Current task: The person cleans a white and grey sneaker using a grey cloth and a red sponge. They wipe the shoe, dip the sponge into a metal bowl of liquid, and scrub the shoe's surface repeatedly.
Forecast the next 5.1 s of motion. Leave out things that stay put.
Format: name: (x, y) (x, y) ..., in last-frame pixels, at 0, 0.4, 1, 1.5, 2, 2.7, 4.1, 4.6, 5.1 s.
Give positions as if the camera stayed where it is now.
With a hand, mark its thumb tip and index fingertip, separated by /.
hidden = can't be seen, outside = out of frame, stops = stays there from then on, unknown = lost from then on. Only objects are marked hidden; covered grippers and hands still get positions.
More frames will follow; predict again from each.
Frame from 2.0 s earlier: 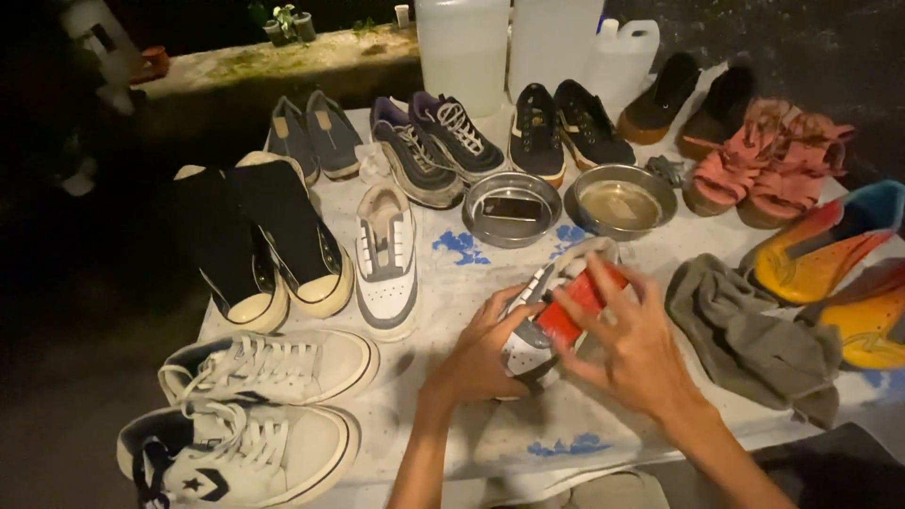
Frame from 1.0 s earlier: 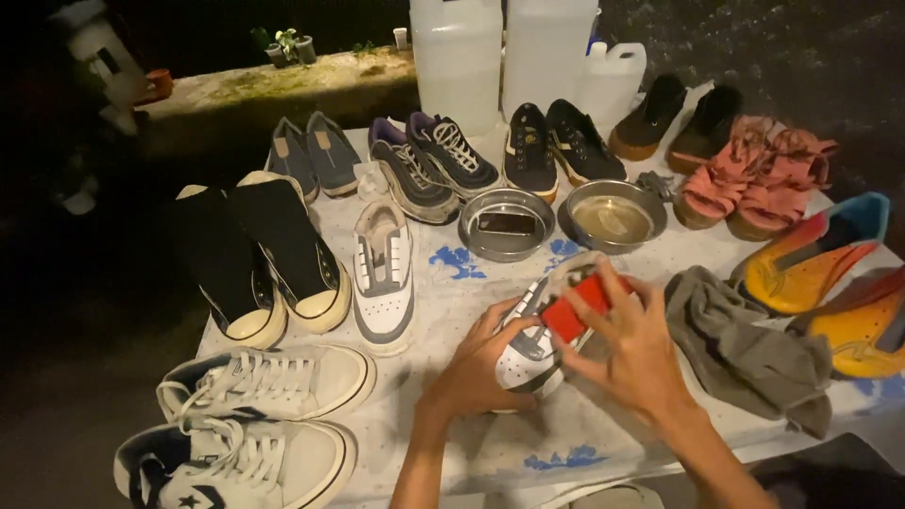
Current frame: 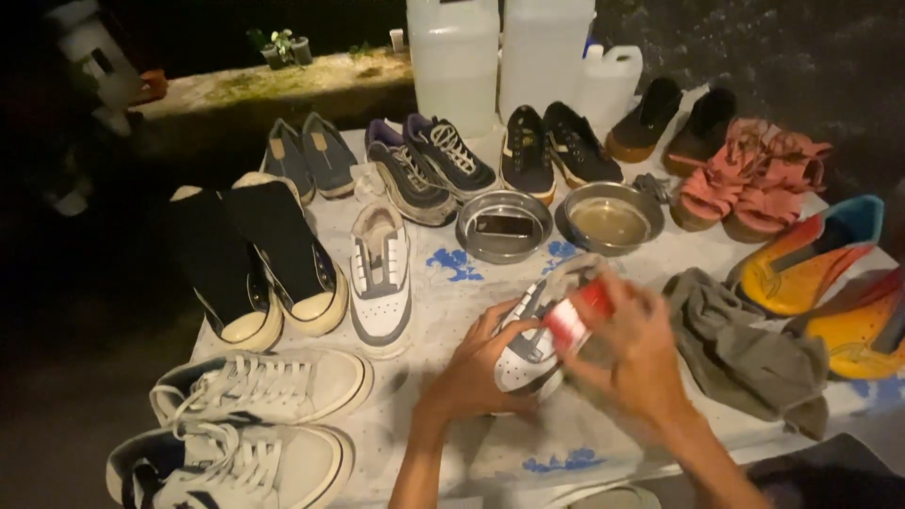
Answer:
red scrub brush: (578, 314) (571, 317) (695, 341) (689, 342) (693, 346) (675, 318) (579, 321) (577, 316) (563, 319)
white and grey sneaker: (540, 331) (539, 331) (568, 321) (568, 321) (568, 321) (568, 321) (544, 321) stops
left hand: (540, 405)/(544, 326) (530, 412)/(542, 327) (588, 408)/(570, 303) (602, 419)/(595, 317) (576, 389)/(579, 299) (586, 408)/(596, 318) (555, 383)/(531, 331) (587, 411)/(564, 348) (572, 422)/(556, 364)
right hand: (556, 348)/(567, 288) (552, 364)/(559, 304) (673, 374)/(716, 308) (667, 372)/(709, 308) (669, 377)/(714, 314) (650, 353)/(691, 294) (557, 356)/(575, 299) (560, 351)/(574, 288) (549, 373)/(547, 314)

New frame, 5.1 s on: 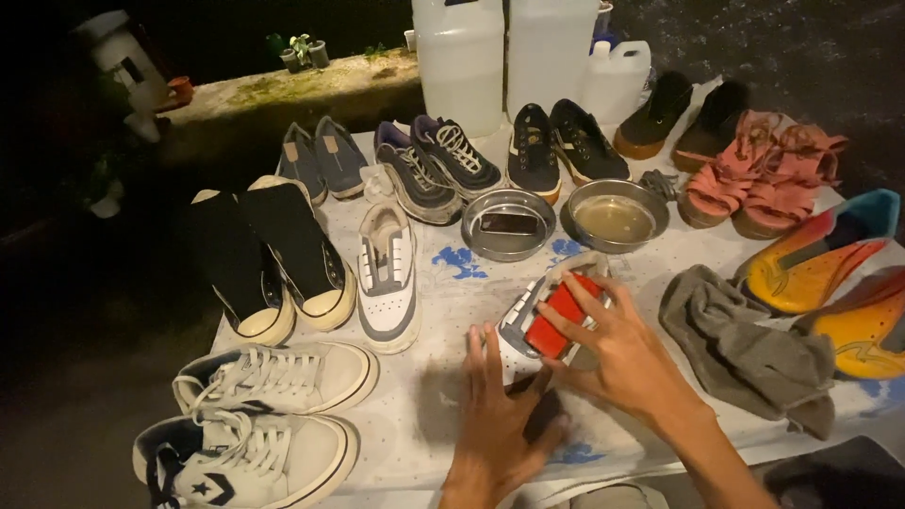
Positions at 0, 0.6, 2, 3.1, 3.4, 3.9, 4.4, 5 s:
red scrub brush: (561, 315) (568, 308) (559, 305) (583, 292) (570, 309) (570, 297) (570, 292) (580, 269)
left hand: (568, 416)/(553, 359) (485, 312)/(486, 269) (497, 325)/(477, 278) (517, 321)/(489, 280) (503, 320)/(495, 276) (516, 329)/(511, 287) stops
right hand: (548, 368)/(546, 311) (549, 347)/(546, 299) (542, 351)/(536, 295) (574, 336)/(566, 287) (559, 361)/(554, 307) (555, 332)/(552, 284) (559, 341)/(549, 290) (571, 308)/(563, 261)

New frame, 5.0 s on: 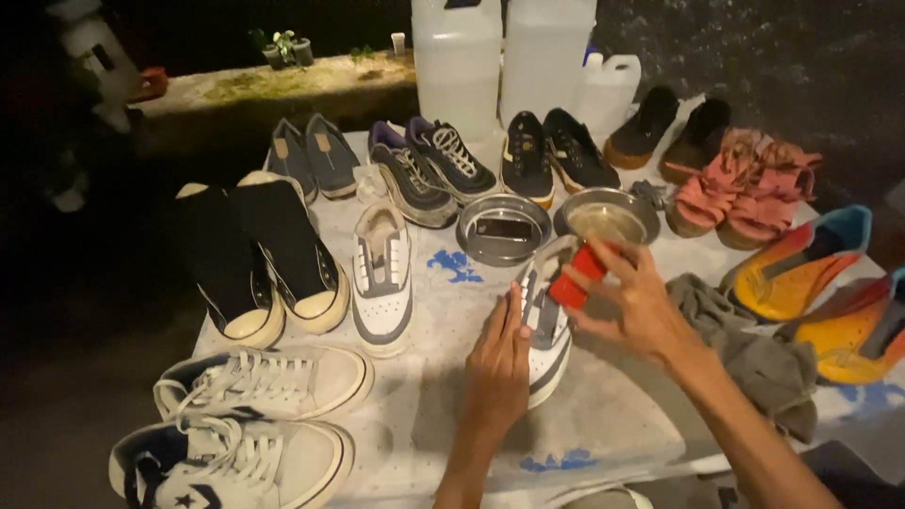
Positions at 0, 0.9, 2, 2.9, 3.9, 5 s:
red scrub brush: (580, 276) (587, 313) (540, 310) (550, 306) (562, 302) (557, 301)
white and grey sneaker: (543, 321) (557, 319) (552, 329) (556, 327) stops
left hand: (522, 333)/(515, 294) (576, 372)/(596, 280) (536, 361)/(564, 267) (545, 350)/(579, 268) (569, 355)/(578, 297) (553, 350)/(572, 295)
right hand: (570, 315)/(563, 268) (578, 368)/(624, 238) (571, 365)/(570, 324) (578, 391)/(570, 338) (581, 391)/(573, 338) (585, 379)/(575, 333)

